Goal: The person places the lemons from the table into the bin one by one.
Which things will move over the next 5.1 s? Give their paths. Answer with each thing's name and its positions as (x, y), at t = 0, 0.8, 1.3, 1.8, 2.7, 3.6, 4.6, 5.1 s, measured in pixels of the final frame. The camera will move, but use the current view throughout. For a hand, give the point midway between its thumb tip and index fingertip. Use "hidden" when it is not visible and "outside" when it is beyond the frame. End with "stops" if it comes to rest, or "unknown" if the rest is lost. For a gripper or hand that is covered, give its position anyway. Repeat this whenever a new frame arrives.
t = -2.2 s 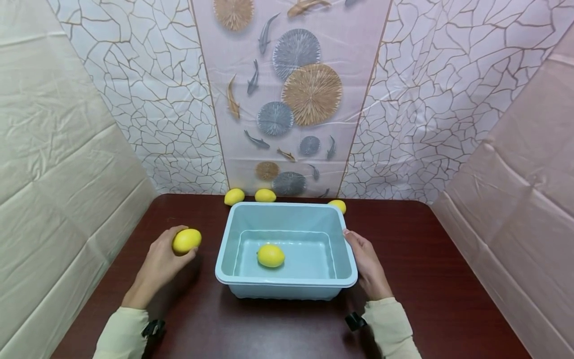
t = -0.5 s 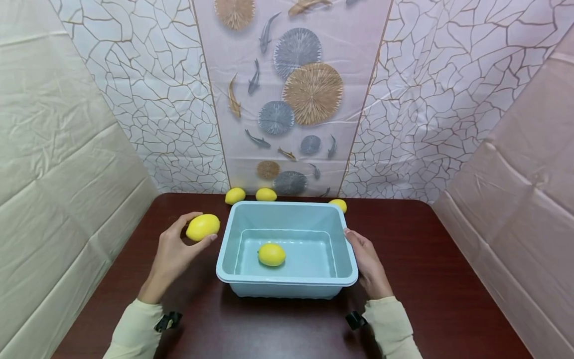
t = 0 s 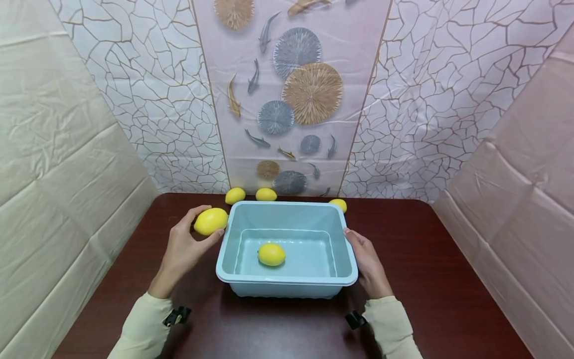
yellow lemon: (211, 221) (226, 219) (236, 218) (240, 218) (248, 225) (248, 230) (277, 250) (277, 250)
left hand: (222, 218) (239, 215) (248, 215) (253, 217) (261, 225) (261, 229) (249, 217) (236, 217)

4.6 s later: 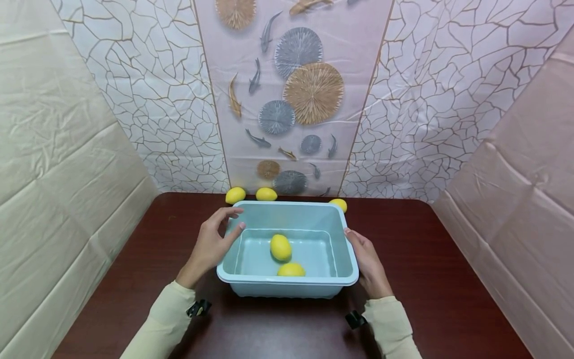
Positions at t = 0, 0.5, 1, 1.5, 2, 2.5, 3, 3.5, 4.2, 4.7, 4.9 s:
light blue plastic bin: (287, 248) (287, 248) (287, 248) (287, 249) (285, 249) (279, 249) (268, 250) (252, 250) (235, 250) (228, 251) (225, 252)
yellow lemon: (281, 247) (281, 247) (281, 247) (281, 247) (262, 246) (259, 251) (251, 248) (236, 253) (222, 253) (214, 252) (212, 254)
yellow lemon: (291, 271) (291, 271) (291, 271) (291, 271) (305, 271) (294, 268) (289, 270) (275, 269) (261, 266) (253, 265) (252, 265)
left hand: (250, 217) (237, 217) (234, 220) (236, 224) (234, 224) (228, 224) (217, 226) (201, 227) (183, 232) (174, 235) (171, 236)
right hand: (347, 228) (348, 228) (348, 228) (348, 228) (346, 229) (340, 228) (330, 228) (317, 232) (301, 232) (294, 230) (292, 228)

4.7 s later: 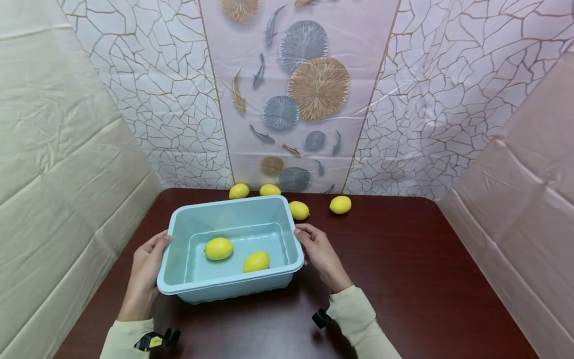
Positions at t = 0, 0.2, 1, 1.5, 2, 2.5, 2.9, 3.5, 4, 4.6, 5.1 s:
yellow lemon: (340, 204) (340, 204) (340, 204) (340, 204) (340, 204) (340, 203) (338, 204) (337, 206) (337, 207) (332, 209) (327, 209)
right hand: (298, 227) (296, 226) (314, 216) (335, 205) (341, 200) (339, 199) (338, 200) (337, 203) (337, 205) (333, 206) (328, 206)

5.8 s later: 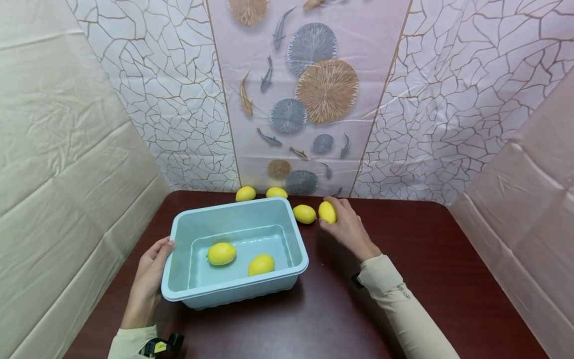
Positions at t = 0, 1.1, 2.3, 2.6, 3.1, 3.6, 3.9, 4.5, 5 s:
yellow lemon: (328, 212) (313, 206) (289, 207) (286, 209) (282, 208) (277, 212) (274, 212) (271, 214) (271, 216)
right hand: (327, 209) (313, 202) (293, 207) (289, 208) (286, 207) (281, 210) (278, 212) stops

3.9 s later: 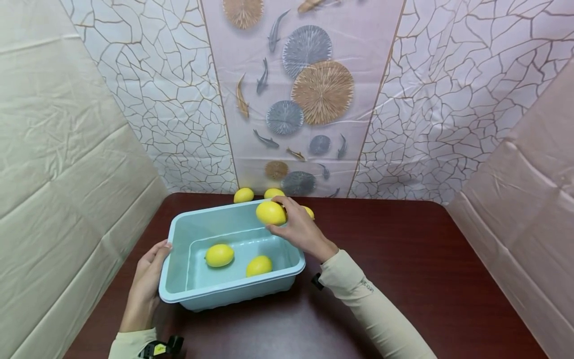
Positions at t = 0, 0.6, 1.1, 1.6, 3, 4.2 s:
yellow lemon: (271, 213) (269, 214) (269, 217) (267, 219) (263, 256) (263, 256)
right hand: (275, 213) (272, 213) (272, 216) (271, 219) (294, 200) (301, 210)

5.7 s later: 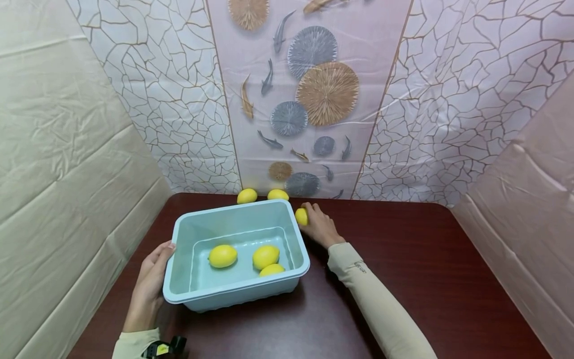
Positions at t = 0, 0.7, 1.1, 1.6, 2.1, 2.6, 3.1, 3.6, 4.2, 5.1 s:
yellow lemon: (302, 216) (301, 214) (301, 213) (301, 209) (301, 203) (302, 197) (297, 199) (289, 203) (277, 211) (272, 215)
right hand: (305, 215) (303, 213) (302, 212) (304, 207) (304, 201) (304, 195) (300, 196) (290, 201) (278, 210) (275, 214)

